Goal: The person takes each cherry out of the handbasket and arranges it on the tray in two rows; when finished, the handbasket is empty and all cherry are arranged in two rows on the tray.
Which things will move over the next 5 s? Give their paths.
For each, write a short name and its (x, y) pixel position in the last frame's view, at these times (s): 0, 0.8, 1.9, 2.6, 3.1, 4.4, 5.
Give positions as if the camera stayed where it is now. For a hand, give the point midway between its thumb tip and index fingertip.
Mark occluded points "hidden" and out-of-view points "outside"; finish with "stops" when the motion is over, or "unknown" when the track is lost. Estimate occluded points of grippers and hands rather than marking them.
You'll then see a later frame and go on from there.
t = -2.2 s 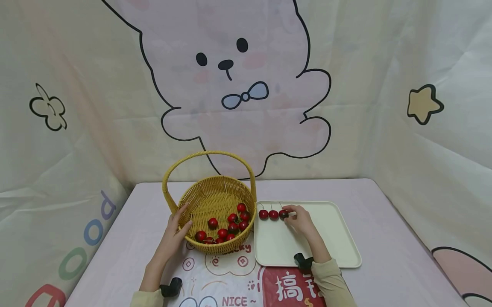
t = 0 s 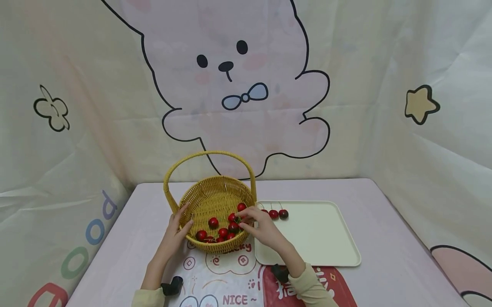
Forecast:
dark red cherry: (201, 235) (201, 235) (201, 235) (201, 234) (200, 230) (209, 215) (225, 214)
right hand: (240, 223) (212, 225) (203, 235) (202, 234) (199, 229) (211, 218) (225, 217)

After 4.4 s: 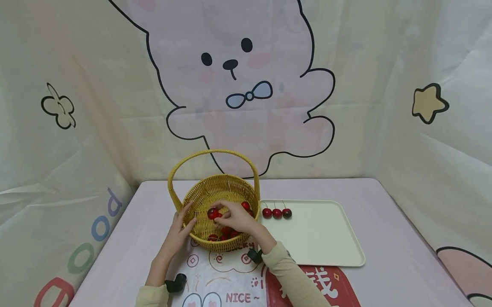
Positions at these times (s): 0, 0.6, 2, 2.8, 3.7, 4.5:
dark red cherry: (213, 213) (228, 213) (273, 205) (295, 205) (297, 212) (296, 213)
right hand: (214, 216) (229, 215) (275, 208) (298, 207) stops

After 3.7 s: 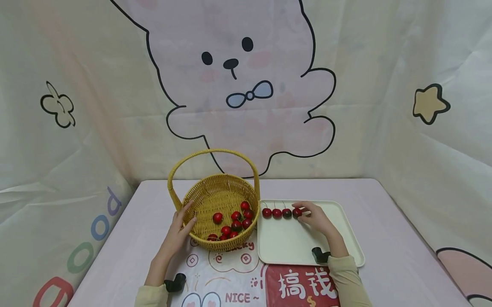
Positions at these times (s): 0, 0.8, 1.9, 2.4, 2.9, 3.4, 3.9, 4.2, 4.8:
right hand: (299, 213) (300, 209) (260, 216) (238, 217) (226, 216) (219, 216) (218, 220) (217, 218) (218, 212)

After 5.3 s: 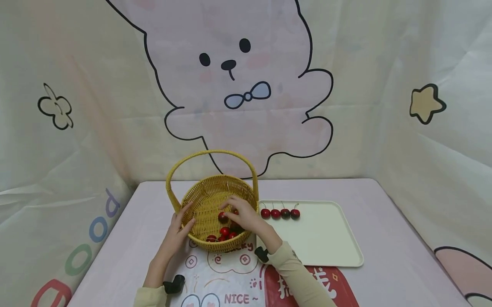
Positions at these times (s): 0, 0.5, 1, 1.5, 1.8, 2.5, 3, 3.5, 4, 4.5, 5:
dark red cherry: (223, 217) (224, 213) (224, 212) (222, 211) (224, 210) (241, 206) (260, 204) (278, 203) (296, 203) (305, 207) (305, 213)
right hand: (225, 213) (223, 214) (223, 215) (221, 213) (223, 212) (240, 209) (261, 207) (281, 206) (298, 205) (309, 209) (309, 213)

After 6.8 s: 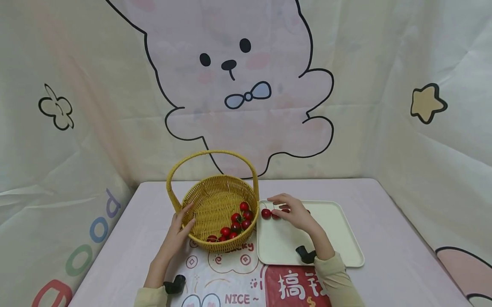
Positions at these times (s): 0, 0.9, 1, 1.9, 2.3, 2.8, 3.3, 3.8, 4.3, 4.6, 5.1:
bright red cherry: (244, 206) (244, 206) (244, 206) (240, 208) (239, 209) (235, 209) (230, 206) (230, 200) (229, 198) (231, 199) (245, 200)
right hand: (274, 207) (240, 203) (238, 203) (237, 206) (237, 206) (235, 209) (230, 207) (230, 202) (230, 199) (233, 199) (245, 201)

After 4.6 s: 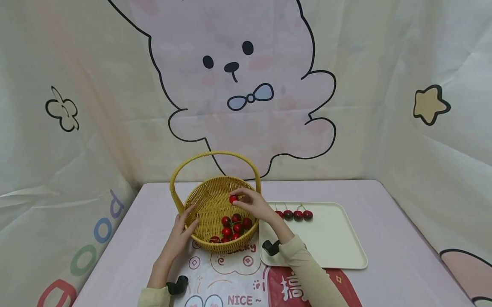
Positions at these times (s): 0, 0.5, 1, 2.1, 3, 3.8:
bright red cherry: (234, 200) (248, 201) (270, 204) (316, 205) (319, 214) (317, 215)
right hand: (235, 200) (248, 202) (272, 206) (317, 206) (323, 215) (322, 217)

